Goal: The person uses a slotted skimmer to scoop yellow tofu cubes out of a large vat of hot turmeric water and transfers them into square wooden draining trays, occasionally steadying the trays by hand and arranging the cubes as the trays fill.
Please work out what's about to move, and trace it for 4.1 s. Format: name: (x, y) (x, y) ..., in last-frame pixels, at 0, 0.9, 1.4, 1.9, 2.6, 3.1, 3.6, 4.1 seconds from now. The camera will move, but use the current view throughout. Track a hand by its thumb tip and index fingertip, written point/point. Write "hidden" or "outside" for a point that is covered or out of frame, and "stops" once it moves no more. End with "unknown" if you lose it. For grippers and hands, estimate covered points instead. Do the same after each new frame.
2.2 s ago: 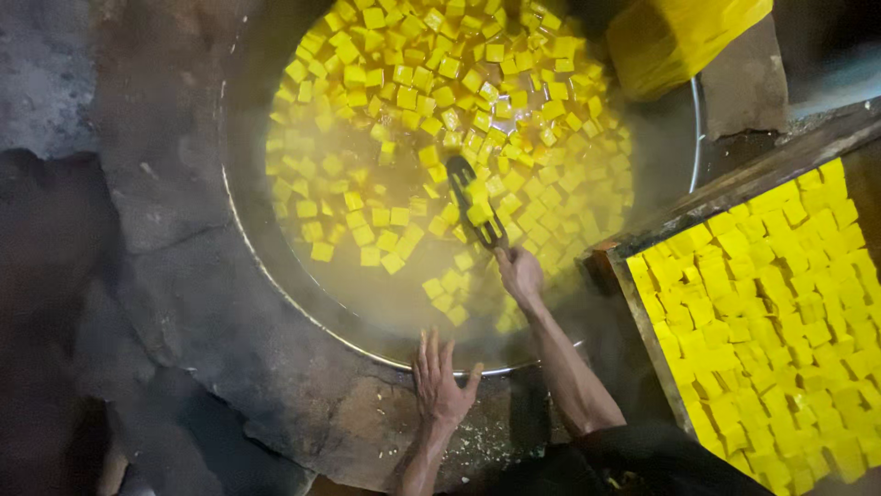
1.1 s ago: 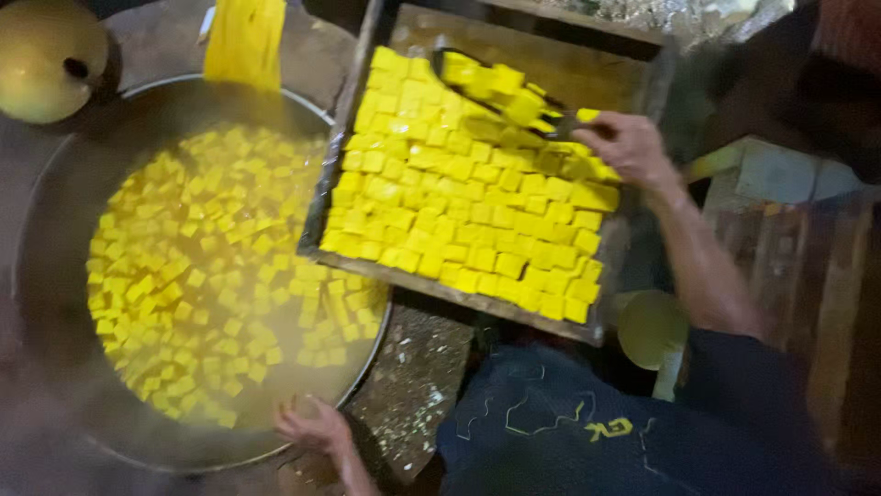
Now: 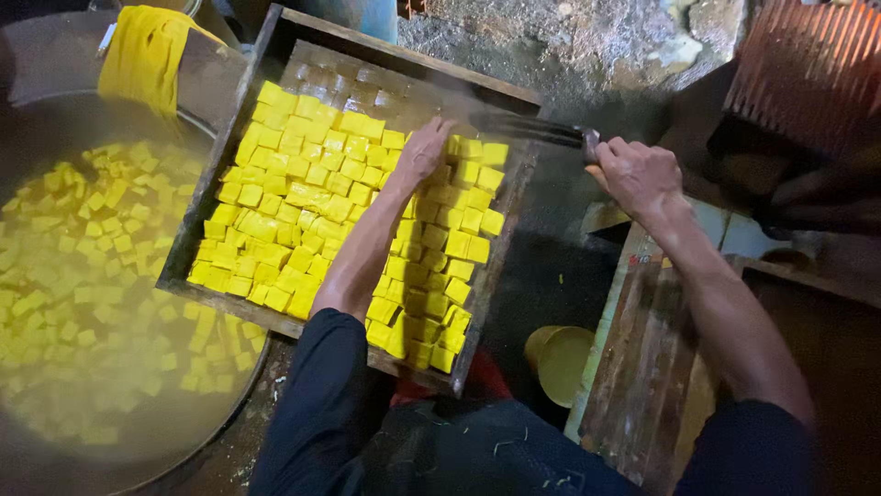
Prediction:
black slotted skimmer: (540, 131) (149, 299) (202, 295) (120, 311) (173, 301) (105, 236) (249, 133) (352, 95)
scoop of yellow tofu cubes: hidden hidden hidden hidden (175, 302) (98, 228) (226, 116) (318, 87)
left hand: (447, 136)/(463, 106) (201, 397)/(169, 398) (230, 402)/(207, 399) (232, 403)/(215, 401) (240, 411)/(216, 409) (250, 417)/(222, 416) (252, 357)/(226, 349) (317, 277)/(286, 261)
right hand: (588, 174)/(610, 162) (243, 309)/(248, 302) (213, 301)/(237, 289) (124, 318)/(155, 320) (187, 320)/(213, 324) (115, 272)/(141, 272) (297, 172)/(318, 174) (399, 123)/(397, 103)

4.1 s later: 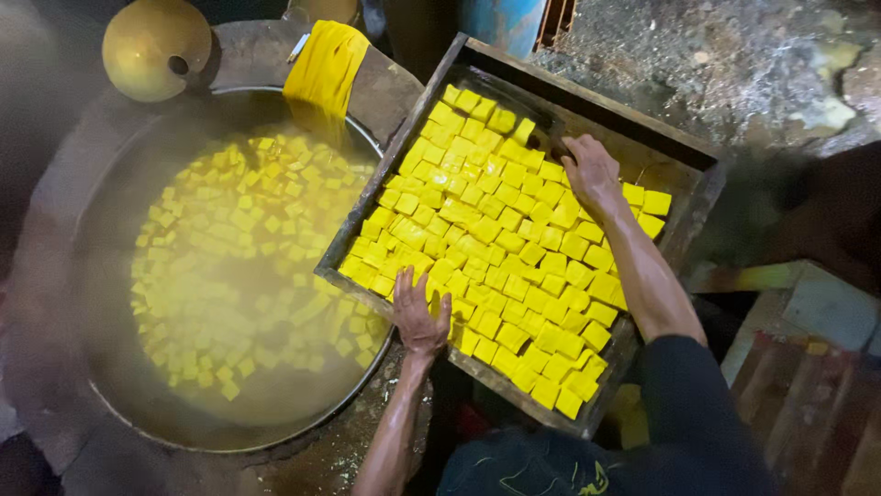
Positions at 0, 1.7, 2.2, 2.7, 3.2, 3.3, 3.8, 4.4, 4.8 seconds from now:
black slotted skimmer: (520, 124) hidden hidden (384, 266) (296, 307) (274, 293) (215, 290) (272, 204) (506, 130)
scoop of yellow tofu cubes: hidden hidden hidden hidden hidden hidden (194, 291) (250, 192) (486, 113)
left hand: (448, 295)/(423, 274) (344, 209)/(363, 216) (333, 235)/(340, 232) (279, 380)/(242, 377) (308, 396)/(274, 391) (309, 397)/(277, 393) (302, 398)/(279, 395) (307, 400)/(283, 398) (414, 304)/(395, 283)
right hand: (562, 158)/(564, 138) (647, 322)/(634, 314) (670, 322)/(698, 313) (411, 300)/(411, 306) (305, 310)/(329, 320) (274, 294)/(298, 296) (235, 291)/(256, 283) (341, 234)/(352, 238) (541, 153)/(559, 156)

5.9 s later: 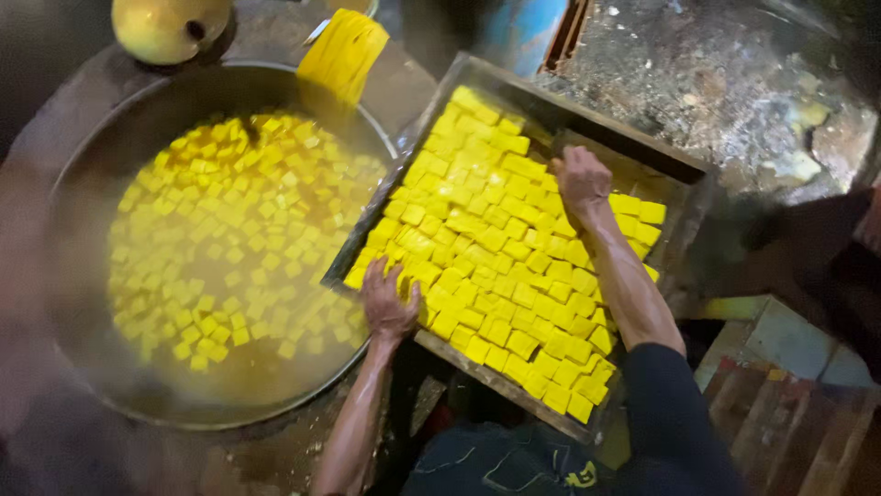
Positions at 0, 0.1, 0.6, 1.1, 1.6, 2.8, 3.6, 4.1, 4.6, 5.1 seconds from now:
black slotted skimmer: (530, 130) (510, 108) (272, 281) (274, 242) (222, 209) (138, 235) (590, 183) (589, 184) (640, 171) (289, 288)
scoop of yellow tofu cubes: hidden hidden hidden hidden (202, 196) (126, 228) (582, 169) hidden hidden hidden
left hand: (417, 283)/(399, 264) (418, 277)/(398, 259) (303, 370)/(270, 362) (325, 396)/(291, 381) (323, 395)/(291, 382) (316, 389)/(275, 378) (355, 311)/(314, 290) (511, 186)/(499, 157) (496, 222)/(482, 193) (300, 353)/(264, 348)
right hand: (548, 159)/(562, 156) (522, 151)/(532, 145) (301, 291)/(322, 307) (295, 263)/(319, 275) (230, 219)/(255, 227) (186, 260)/(200, 269) (628, 215)/(641, 212) (631, 228)/(647, 222) (666, 236)/(680, 231) (334, 302)/(351, 314)

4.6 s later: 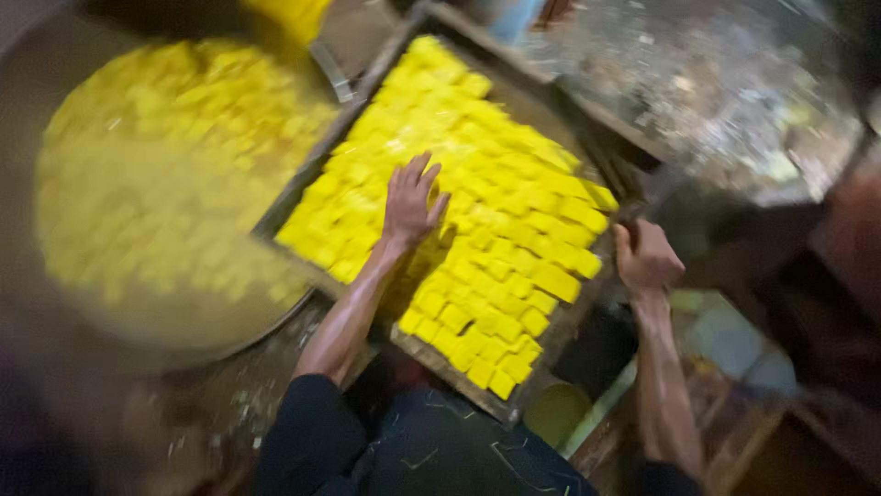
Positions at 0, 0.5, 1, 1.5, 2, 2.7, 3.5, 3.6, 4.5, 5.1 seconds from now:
black slotted skimmer: (599, 154) (225, 238) (223, 254) (129, 213) (205, 218) (274, 74) (570, 126) (561, 134) (208, 212) (175, 223)
scoop of yellow tofu cubes: hidden hidden hidden (112, 202) (199, 210) (266, 52) (524, 115) (523, 119) hidden hidden
left hand: (444, 192)/(432, 159) (234, 307)/(195, 298) (269, 323)/(247, 314) (271, 328)/(252, 320) (261, 331)/(236, 321) (242, 328)/(224, 322) (369, 253)/(347, 231) (368, 252)/(346, 231) (228, 310)/(199, 305) (256, 336)/(229, 328)
right hand: (614, 226)/(629, 222) (272, 258)/(290, 272) (228, 265)/(256, 270) (153, 222)/(178, 224) (207, 230)/(231, 237) (338, 144)/(346, 157) (591, 169)/(611, 167) (585, 176)/(602, 173) (281, 252)/(291, 259) (168, 226)/(193, 241)

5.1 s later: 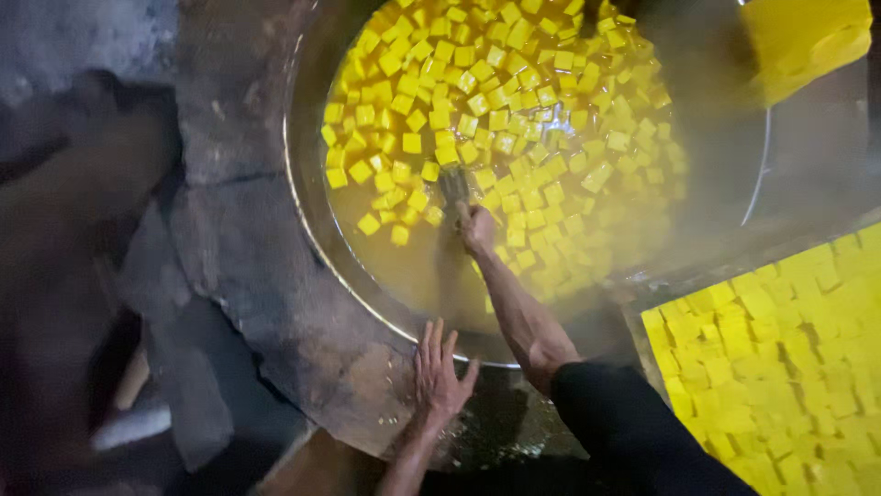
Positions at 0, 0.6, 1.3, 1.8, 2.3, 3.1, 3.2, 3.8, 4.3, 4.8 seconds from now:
black slotted skimmer: (454, 190) (672, 216) outside outside outside (502, 227) (487, 222) (455, 131) (868, 423) outside
scoop of yellow tofu cubes: hidden (700, 193) outside outside outside hidden hidden hidden hidden hidden
scoop of yellow tofu cubes: hidden hidden hidden hidden hidden hidden hidden (435, 93) (869, 383) outside
left hand: (477, 360)/(450, 330) (442, 347)/(421, 328) (673, 377)/(680, 364) outside (769, 453)/(786, 442) (490, 350)/(465, 322) (493, 359)/(469, 331) (476, 353)/(455, 330) (434, 343)/(421, 327) (639, 390)/(643, 376)
right hand: (451, 192)/(455, 214) (677, 316)/(659, 309) outside outside outside (522, 258)/(537, 265) (502, 239)/(519, 251) (501, 193)/(500, 198) outside outside

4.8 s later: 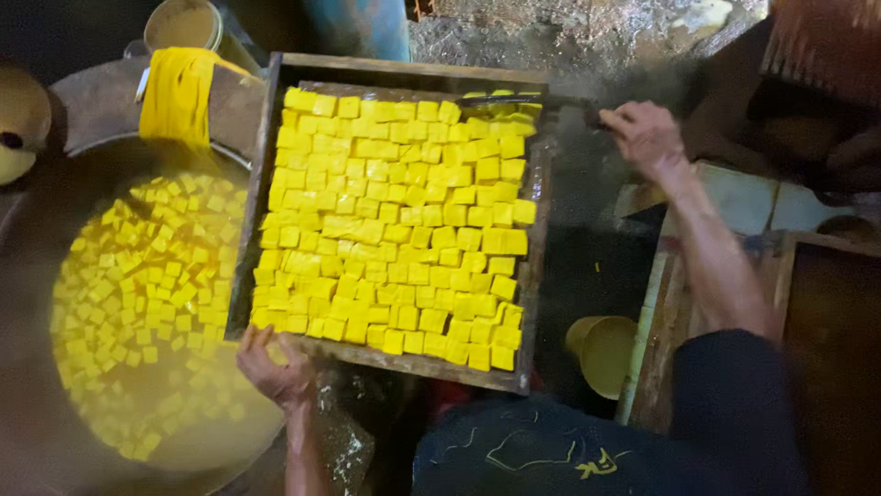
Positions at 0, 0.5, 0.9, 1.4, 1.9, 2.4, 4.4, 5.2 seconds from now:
black slotted skimmer: (530, 105) (655, 373) (626, 392) (697, 393) (821, 401) outside (262, 287) (277, 314)
square wooden tray with bare woven bottom: (833, 358) (833, 358) (833, 358) (833, 358) outside (775, 315) (446, 164) (446, 164)
left hand: (283, 338)/(270, 332) (414, 212)/(402, 197) (514, 119)/(495, 107) (689, 295)/(682, 281) (742, 403)/(720, 372) (630, 259)/(619, 250) (236, 429)/(226, 434) (325, 405)/(306, 409)
right hand: (609, 132)/(601, 116) (628, 390)/(618, 396) (596, 439)/(590, 447) (660, 453)/(660, 453) outside (879, 436)/(859, 457) (332, 317)/(337, 319) (281, 326)/(294, 313)

